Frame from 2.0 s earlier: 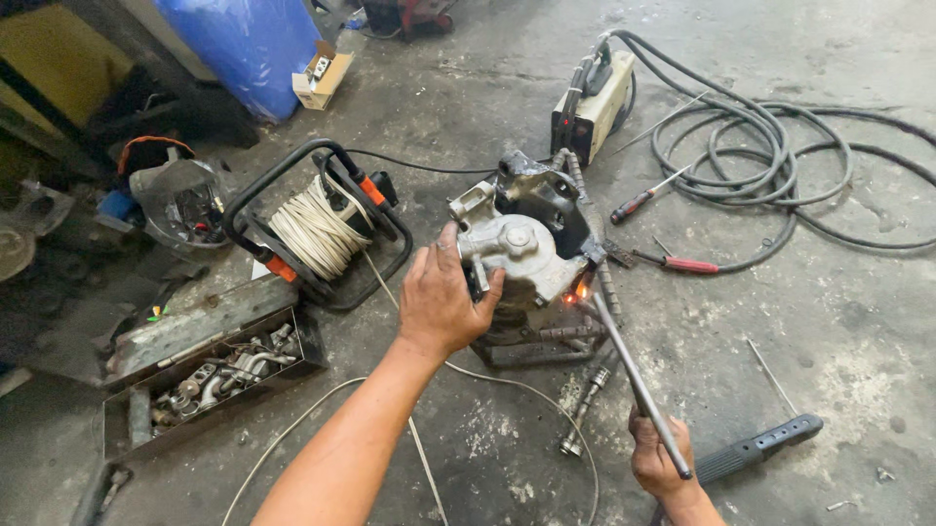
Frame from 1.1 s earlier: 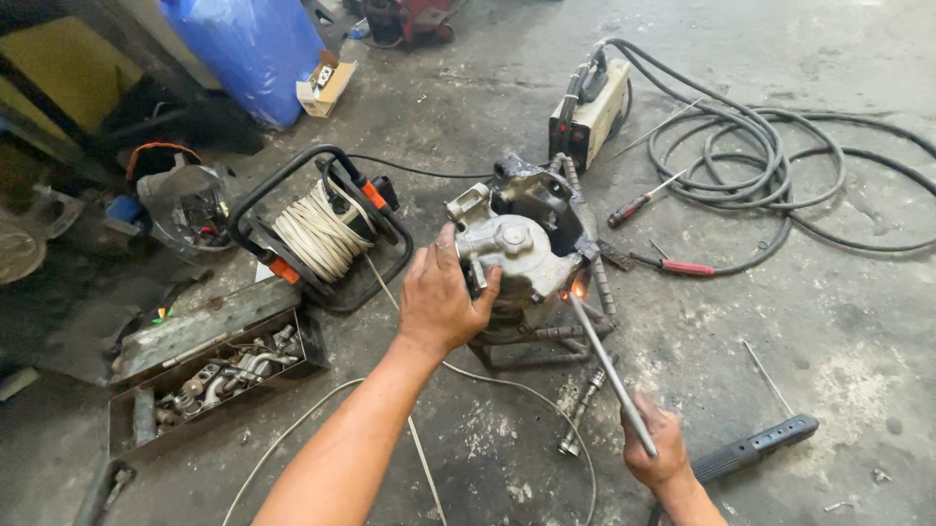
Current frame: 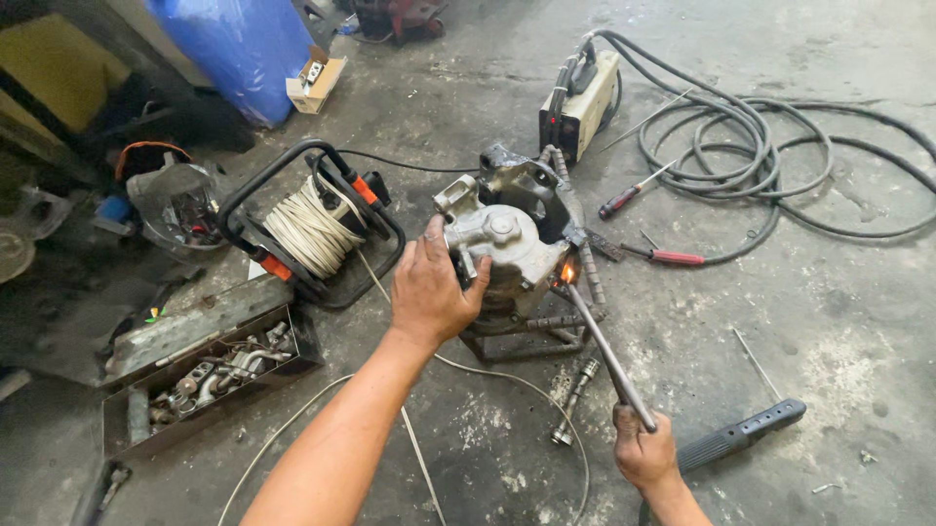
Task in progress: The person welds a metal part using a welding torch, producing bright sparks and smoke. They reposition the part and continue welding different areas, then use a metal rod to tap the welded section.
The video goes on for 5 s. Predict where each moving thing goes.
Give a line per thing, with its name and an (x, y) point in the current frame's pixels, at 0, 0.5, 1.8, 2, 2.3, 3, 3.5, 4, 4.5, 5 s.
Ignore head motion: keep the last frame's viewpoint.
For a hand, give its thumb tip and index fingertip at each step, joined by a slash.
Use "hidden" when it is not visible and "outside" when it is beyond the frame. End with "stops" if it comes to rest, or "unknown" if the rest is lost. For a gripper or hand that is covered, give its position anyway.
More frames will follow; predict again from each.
metal T-handle wrench: (611, 362) (619, 360) (643, 344) (654, 374) (641, 409) (600, 366) (612, 375) (577, 358) (547, 379) (576, 412)
silver cast metal compressor with bracket: (506, 240) (505, 240) (498, 242) (495, 245) (493, 252) (501, 251) (497, 251) (490, 247) (461, 251) (455, 253)
left hand: (489, 260)/(435, 214) (489, 261)/(436, 215) (473, 265)/(422, 219) (471, 272)/(421, 223) (470, 282)/(418, 231) (480, 282)/(426, 231) (475, 277)/(425, 228) (467, 271)/(417, 224) (431, 270)/(386, 226) (426, 270)/(378, 228)
right hand: (618, 402)/(620, 418) (617, 397)/(613, 408) (643, 406)/(633, 428) (647, 428)/(633, 452) (624, 432)/(607, 428) (609, 422)/(597, 427) (611, 416)/(601, 426) (595, 424)/(593, 435) (557, 424)/(555, 414) (564, 455)/(555, 452)

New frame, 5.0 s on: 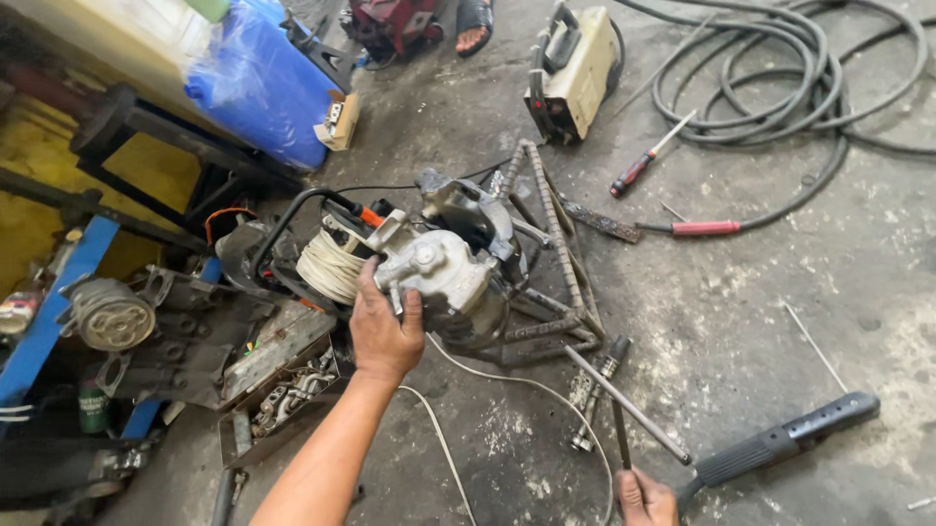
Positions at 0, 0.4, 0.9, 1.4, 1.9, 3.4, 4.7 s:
metal T-handle wrench: (619, 409) (646, 354) (600, 292) (615, 298) (614, 280) outside outside
black welding electrode holder: (787, 440) (787, 440) (787, 440) (787, 440) (787, 440) (821, 421) (684, 389)
silver cast metal compressor with bracket: (446, 267) (461, 260) (481, 252) (486, 247) (496, 245) (482, 246) (480, 248)
left hand: (416, 290)/(371, 257) (435, 281)/(387, 251) (460, 275)/(406, 245) (468, 268)/(413, 238) (484, 262)/(425, 232) (465, 266)/(409, 236) (467, 270)/(409, 240)
right hand: (613, 455)/(610, 450) (648, 407)/(625, 426) (654, 367)/(655, 389) (660, 354)/(666, 378) (682, 342)/(683, 373) (780, 400)/(777, 405) (662, 423)/(704, 384)

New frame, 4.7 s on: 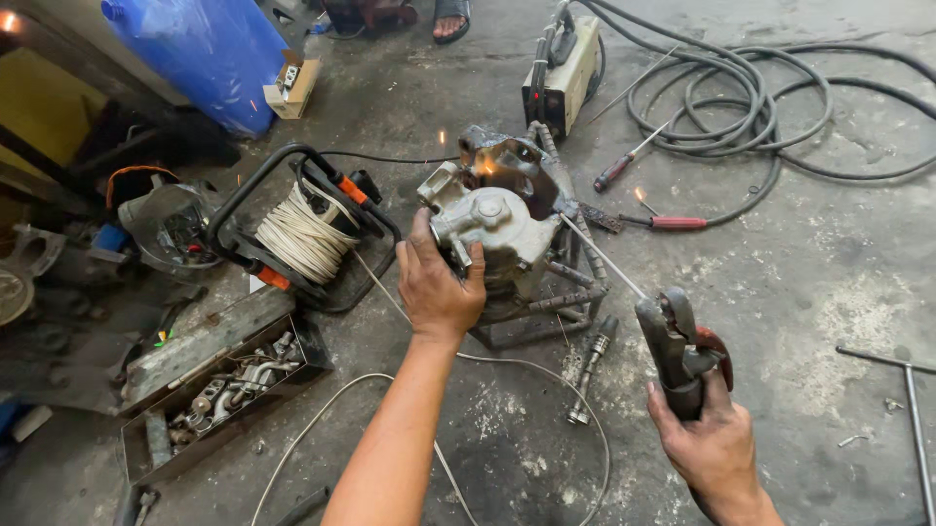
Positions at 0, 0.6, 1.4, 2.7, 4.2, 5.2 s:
black welding electrode holder: (677, 358) (800, 326) (729, 333) (721, 335) (793, 328) (740, 339)
silver cast metal compressor with bracket: (496, 222) (512, 219) (518, 216) stops
left hand: (479, 244)/(420, 208) (497, 241)/(434, 206) (507, 236)/(443, 201) stops
right hand: (651, 393)/(685, 356) (719, 375)/(753, 353) (704, 377)/(740, 349) (704, 372)/(736, 339) (734, 374)/(769, 338) (709, 384)/(736, 357)

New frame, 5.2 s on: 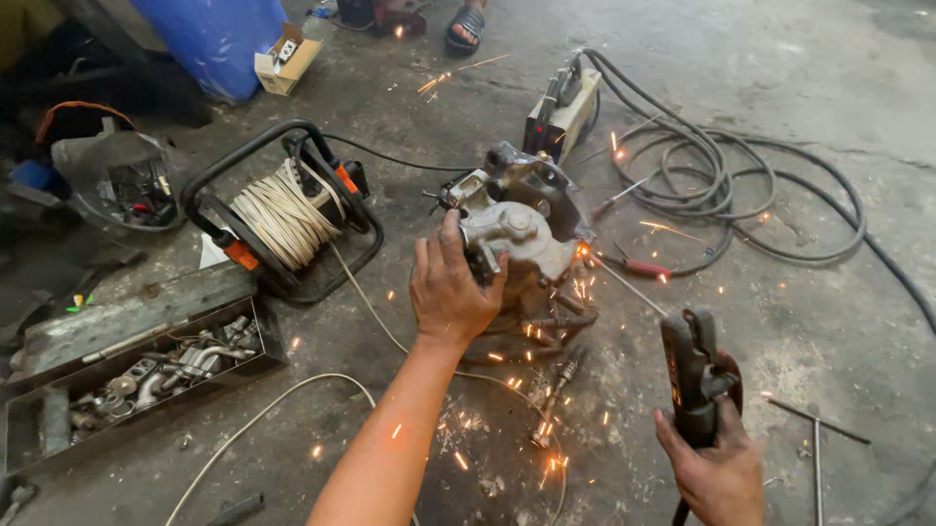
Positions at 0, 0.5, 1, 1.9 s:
black welding electrode holder: (693, 380) (711, 375) (657, 343) (600, 309)
silver cast metal compressor with bracket: (521, 234) (520, 237) (512, 234) (481, 251)
left hand: (505, 254)/(452, 209) (504, 256)/(449, 210) (493, 259)/(441, 210) (457, 275)/(401, 228)
right hand: (661, 419)/(684, 396) (668, 418)/(693, 387) (846, 490)/(852, 492) (598, 335)/(615, 307)

